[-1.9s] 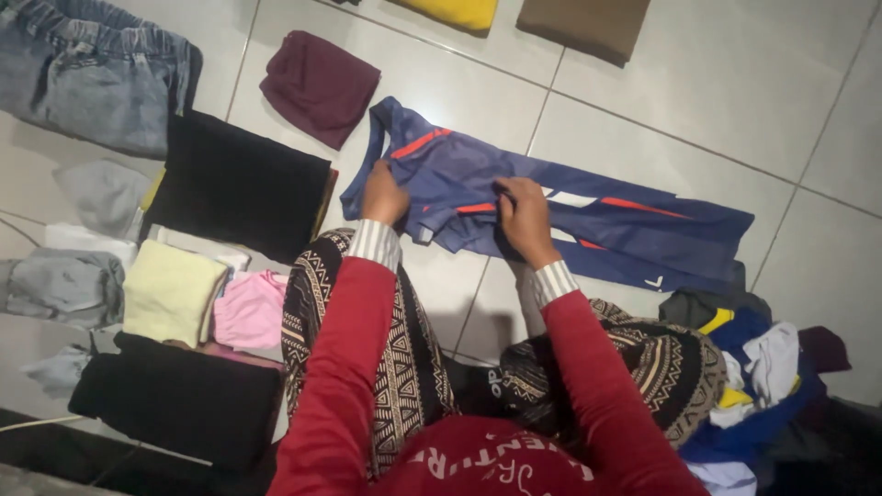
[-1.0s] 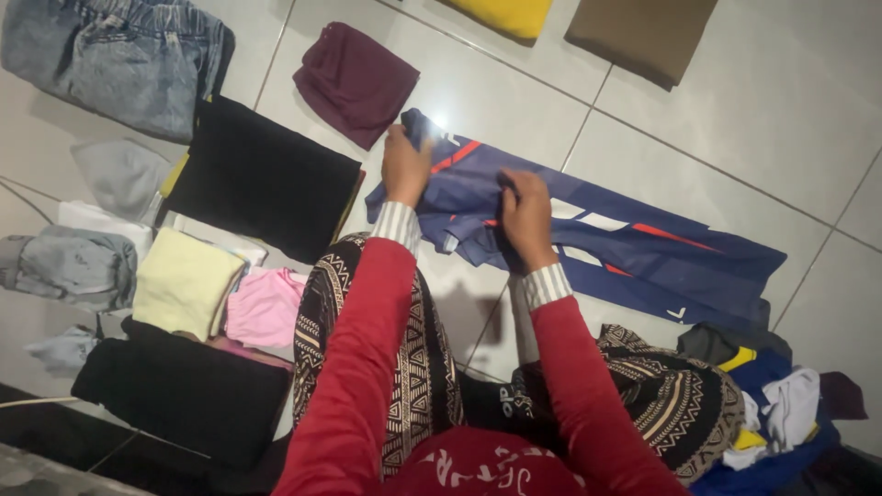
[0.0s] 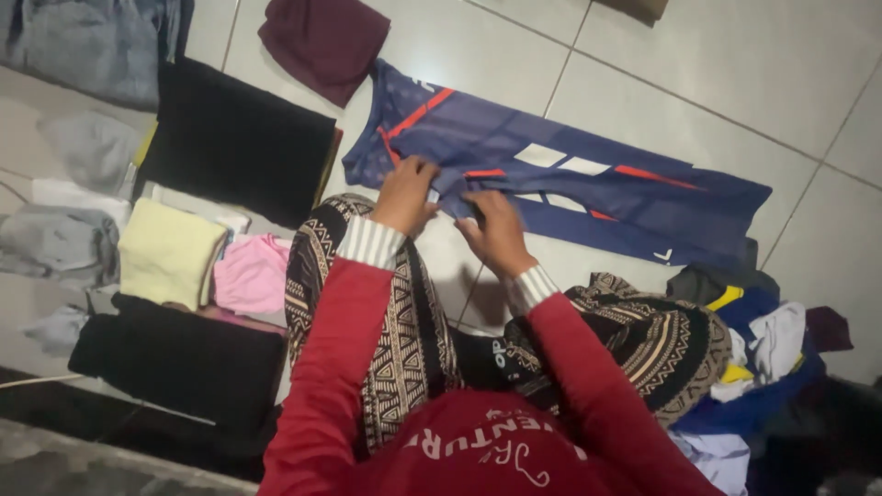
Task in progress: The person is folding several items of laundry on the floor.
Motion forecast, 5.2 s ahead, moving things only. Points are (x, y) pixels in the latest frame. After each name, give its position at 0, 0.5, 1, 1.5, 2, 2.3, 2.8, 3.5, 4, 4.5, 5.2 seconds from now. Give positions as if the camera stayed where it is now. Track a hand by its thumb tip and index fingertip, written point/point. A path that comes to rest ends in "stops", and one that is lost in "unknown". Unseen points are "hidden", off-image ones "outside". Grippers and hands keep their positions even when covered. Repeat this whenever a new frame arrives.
blue volleyball jersey: (554, 176) (551, 193) (556, 195) (575, 213) (570, 189) (570, 190) (555, 184) (584, 209) (597, 203) (575, 197) (572, 196)
left hand: (438, 211)/(434, 176) (417, 202)/(420, 187) (420, 220)/(431, 199) (429, 176)/(436, 165) (416, 144)/(410, 132) (431, 179)/(408, 130) (493, 218)/(513, 190) (565, 247)/(586, 219) (613, 255)/(627, 236) (669, 265)/(687, 247) (725, 283)/(739, 260)
right hand: (459, 223)/(465, 198) (489, 230)/(486, 217) (492, 252)/(489, 235) (514, 178)/(525, 147) (514, 154)/(526, 129) (502, 169)/(522, 140) (545, 211)/(546, 202) (648, 256)/(648, 239) (698, 241)/(698, 225) (747, 262)/(768, 264) (725, 247)/(743, 253)

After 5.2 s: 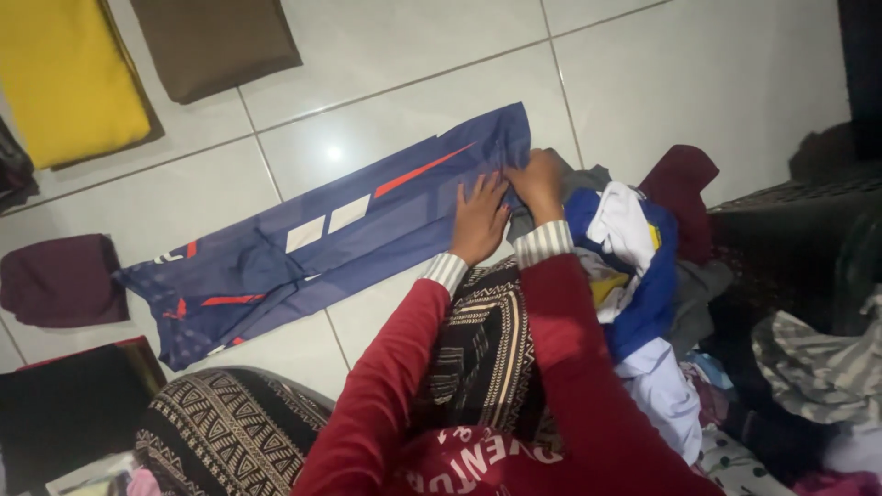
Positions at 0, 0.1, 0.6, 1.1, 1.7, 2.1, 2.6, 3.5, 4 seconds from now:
blue volleyball jersey: (338, 237) (337, 239) (316, 239) (257, 274) (239, 277) (247, 277) (239, 290) (241, 297) (371, 197)
left hand: (508, 208)/(506, 180) (506, 207)/(504, 180) (389, 195)/(414, 170) (167, 292)/(201, 252) (171, 309)/(160, 287) (194, 330)/(158, 294) (213, 280)/(190, 257) (291, 302)/(242, 303) (368, 226)/(354, 196)
right hand: (503, 170)/(525, 162) (499, 167)/(521, 163) (438, 172)/(439, 144) (209, 307)/(189, 254) (223, 305)/(206, 280) (216, 319)/(199, 286) (259, 279)/(248, 244) (287, 250)/(259, 244) (436, 217)/(449, 187)

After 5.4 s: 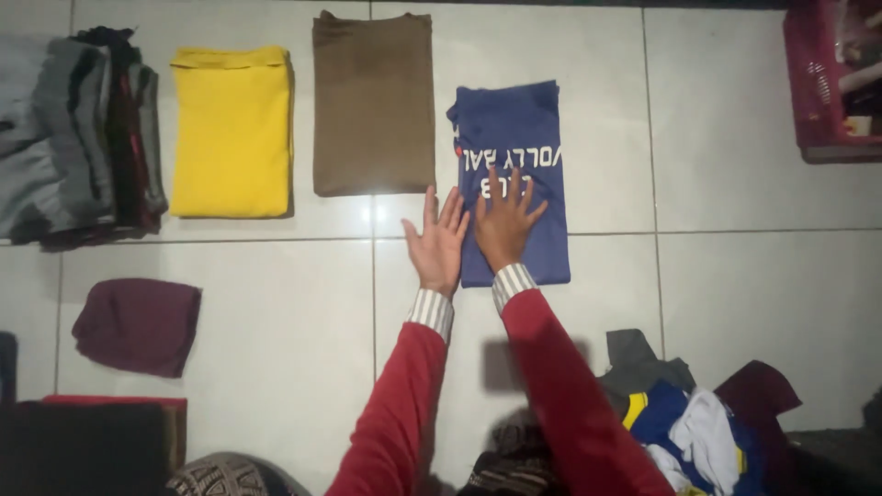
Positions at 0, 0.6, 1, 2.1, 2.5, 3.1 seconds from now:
blue volleyball jersey: (510, 182) (507, 154) (500, 158) (501, 178) (497, 149) (493, 113)
left hand: (403, 218)/(431, 185) (422, 230)/(448, 208) (461, 256)/(447, 244) (375, 261)/(398, 228) (376, 250)/(401, 219) (374, 244)/(403, 212)
right hand: (479, 198)/(493, 168) (497, 245)/(504, 216) (533, 255)/(547, 233) (492, 276)/(474, 234) (487, 241)/(468, 197) (478, 203)/(467, 161)

